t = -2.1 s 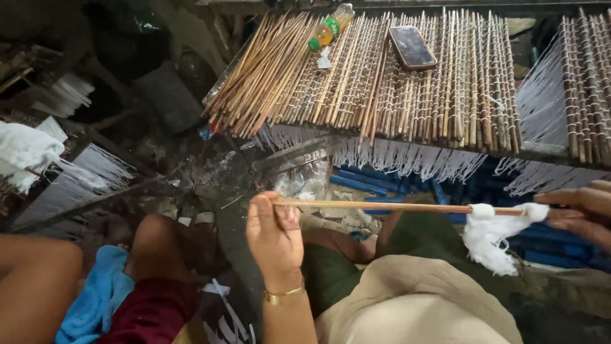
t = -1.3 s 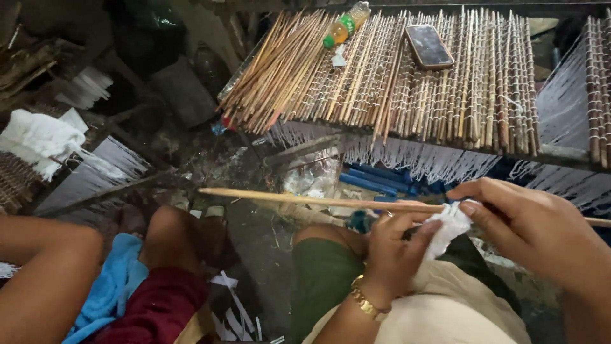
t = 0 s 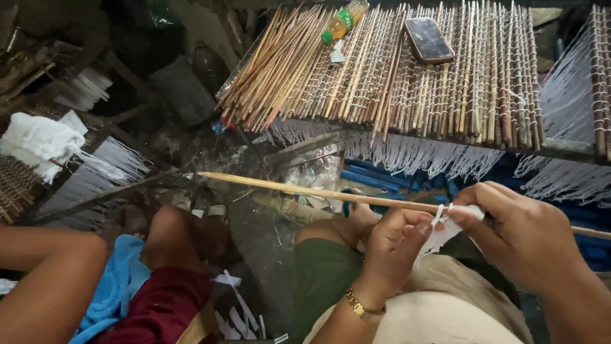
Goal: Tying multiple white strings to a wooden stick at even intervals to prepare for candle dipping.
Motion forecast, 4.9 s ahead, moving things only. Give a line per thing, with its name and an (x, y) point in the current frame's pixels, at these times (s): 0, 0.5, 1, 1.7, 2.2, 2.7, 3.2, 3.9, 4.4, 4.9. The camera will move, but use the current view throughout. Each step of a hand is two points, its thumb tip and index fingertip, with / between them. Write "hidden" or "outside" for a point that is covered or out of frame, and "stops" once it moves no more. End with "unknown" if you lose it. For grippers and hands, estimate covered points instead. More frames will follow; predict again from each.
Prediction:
light wooden stick: (406, 204) (408, 206) (406, 203) (408, 201) (410, 202) (408, 200) (413, 202) (408, 198) (409, 199) (409, 173)
bundle of white strings: (447, 226) (449, 224) (444, 224) (449, 230) (446, 236) (448, 223) (438, 230) (437, 223) (451, 227) (458, 212)
left hand: (427, 224)/(432, 223) (427, 222)/(432, 222) (442, 230)/(432, 221) (414, 215)/(415, 212) (396, 213)/(408, 214) (418, 217)/(425, 212) (389, 211)/(403, 216) (409, 211)/(417, 215) (380, 207)/(384, 208) (414, 236)/(424, 256)
right hand: (455, 211)/(463, 211) (444, 220)/(460, 212) (457, 209)/(459, 209) (454, 215)/(473, 207) (450, 213)/(475, 213) (445, 215)/(464, 212) (455, 215)/(459, 207) (459, 211)/(450, 197) (465, 211)/(459, 200) (482, 185)/(477, 173)

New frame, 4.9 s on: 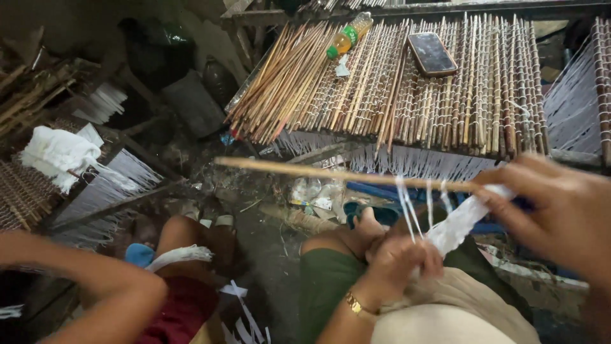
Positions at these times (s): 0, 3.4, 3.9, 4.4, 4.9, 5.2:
light wooden stick: (411, 182) (388, 182) (342, 189) (333, 187) (335, 183) (333, 187)
bundle of white strings: (460, 220) (479, 211) (443, 226) (450, 221) (445, 225) (438, 225)
left hand: (418, 244)/(428, 265) (456, 191)/(476, 191) (409, 204)/(442, 211) (424, 212)/(445, 208) (389, 203)/(408, 211) (380, 202)/(394, 214)
right hand: (483, 193)/(478, 182) (502, 201)/(492, 188) (474, 201)/(465, 196) (475, 204)/(463, 198) (462, 199)/(476, 203) (458, 203)/(474, 202)

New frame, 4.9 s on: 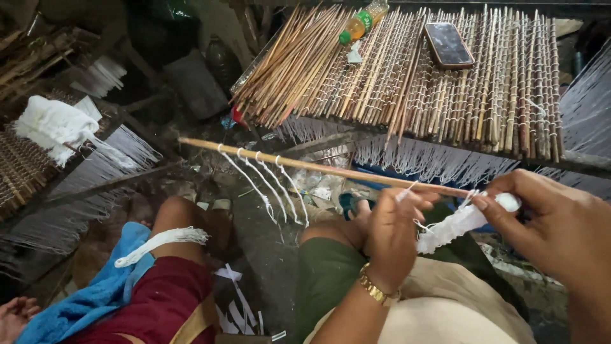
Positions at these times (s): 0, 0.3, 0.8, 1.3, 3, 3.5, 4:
light wooden stick: (348, 173) (345, 177) (337, 176) (334, 174) hidden hidden (388, 156)
bundle of white strings: (460, 222) (452, 222) (469, 211) (465, 214) hidden hidden (503, 199)
left hand: (406, 197)/(424, 206) (397, 194)/(409, 208) (459, 214)/(455, 218) (448, 206)/(449, 206) (309, 184)/(320, 168) (327, 197)/(344, 215) (459, 190)/(468, 180)
right hand: (481, 197)/(494, 201) (476, 200)/(492, 201) (479, 198)/(476, 200) (476, 203)/(478, 200) unknown

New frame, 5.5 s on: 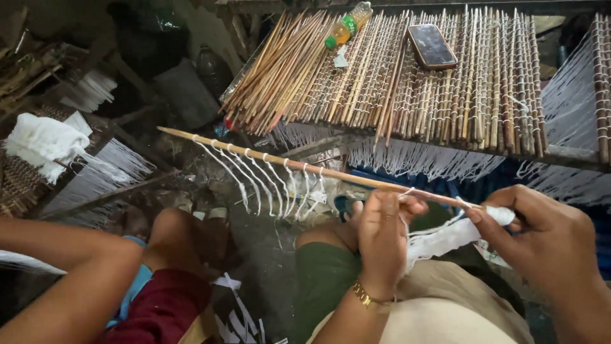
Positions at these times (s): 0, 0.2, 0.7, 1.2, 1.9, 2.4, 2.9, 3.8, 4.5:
light wooden stick: (329, 173) (329, 178) (319, 174) (319, 172) (307, 177) (339, 162) (346, 138) (318, 182) (280, 183)
bundle of white strings: (451, 236) (465, 230) (455, 230) (457, 238) (464, 231) (463, 220) (475, 210) (453, 228) (418, 227)
left hand: (397, 197)/(415, 206) (448, 222)/(457, 217) (430, 210)/(441, 210) (428, 208)/(434, 210) (387, 200)/(397, 224) (351, 189)/(360, 185) (410, 232)/(401, 239) (429, 209)/(435, 206) (379, 195)/(385, 194)
right hand: (471, 213)/(487, 215) (484, 212)/(479, 209) (487, 210)/(475, 207) (476, 211)/(488, 216) (472, 216)/(456, 204) (503, 190)/(499, 185) (519, 170)/(502, 158) (479, 206)/(462, 203) (457, 214)/(448, 209)

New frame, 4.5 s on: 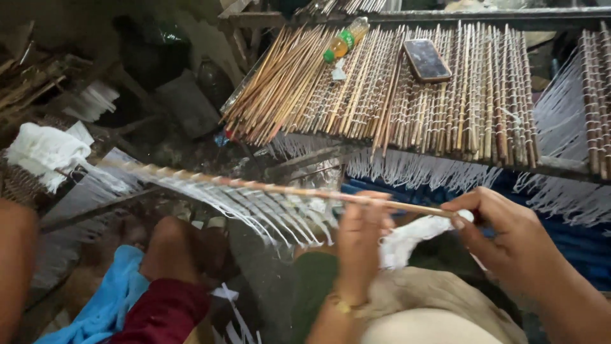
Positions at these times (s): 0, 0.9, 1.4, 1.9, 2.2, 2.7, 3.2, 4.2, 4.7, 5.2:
light wooden stick: (282, 189) (273, 184) (284, 175) (294, 165) (389, 95) outside outside (557, 77) (548, 81) (539, 94)
bundle of white strings: (418, 232) (453, 254) stops
left hand: (379, 201)/(385, 199) (400, 209)/(406, 205) (422, 213)/(426, 215) (399, 208)/(417, 214) (403, 218)/(407, 242) (335, 246)/(343, 252) stops
right hand: (456, 220)/(447, 214) (441, 222)/(425, 213) (443, 212)/(440, 205) (466, 210)/(442, 194) (575, 161)/(553, 140) outside outside (561, 158)/(575, 132) (550, 154)/(542, 136) (477, 257)/(470, 251)

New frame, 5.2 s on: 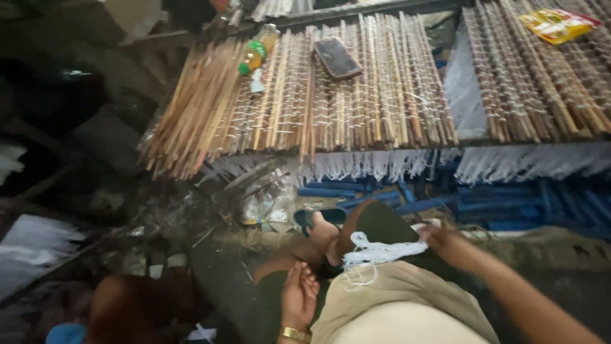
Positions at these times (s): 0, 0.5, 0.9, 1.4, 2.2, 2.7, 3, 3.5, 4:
bundle of white strings: (382, 252) (334, 258) (324, 277) (291, 246) (302, 237) (281, 278) (226, 291) (355, 251) (346, 244)
darker wooden stick: (314, 103) (314, 103) (310, 99) (343, 161) (397, 245) (390, 192) (301, 245) (394, 230) (349, 219)
left hand: (297, 263)/(303, 266) (342, 255)/(347, 247) (334, 268)/(339, 260) (295, 233)/(299, 218) (302, 234)/(312, 217) (250, 252)/(229, 249) (249, 267)/(250, 249) (332, 253)/(337, 238) (352, 239)/(353, 233)
right hand: (426, 236)/(420, 231) (334, 226)/(323, 229) (292, 169)/(296, 147) (315, 212)/(320, 207) (333, 235)/(345, 232) (419, 192)/(413, 202) (430, 239)/(433, 224) (349, 264)/(342, 240) (362, 223)/(356, 213)

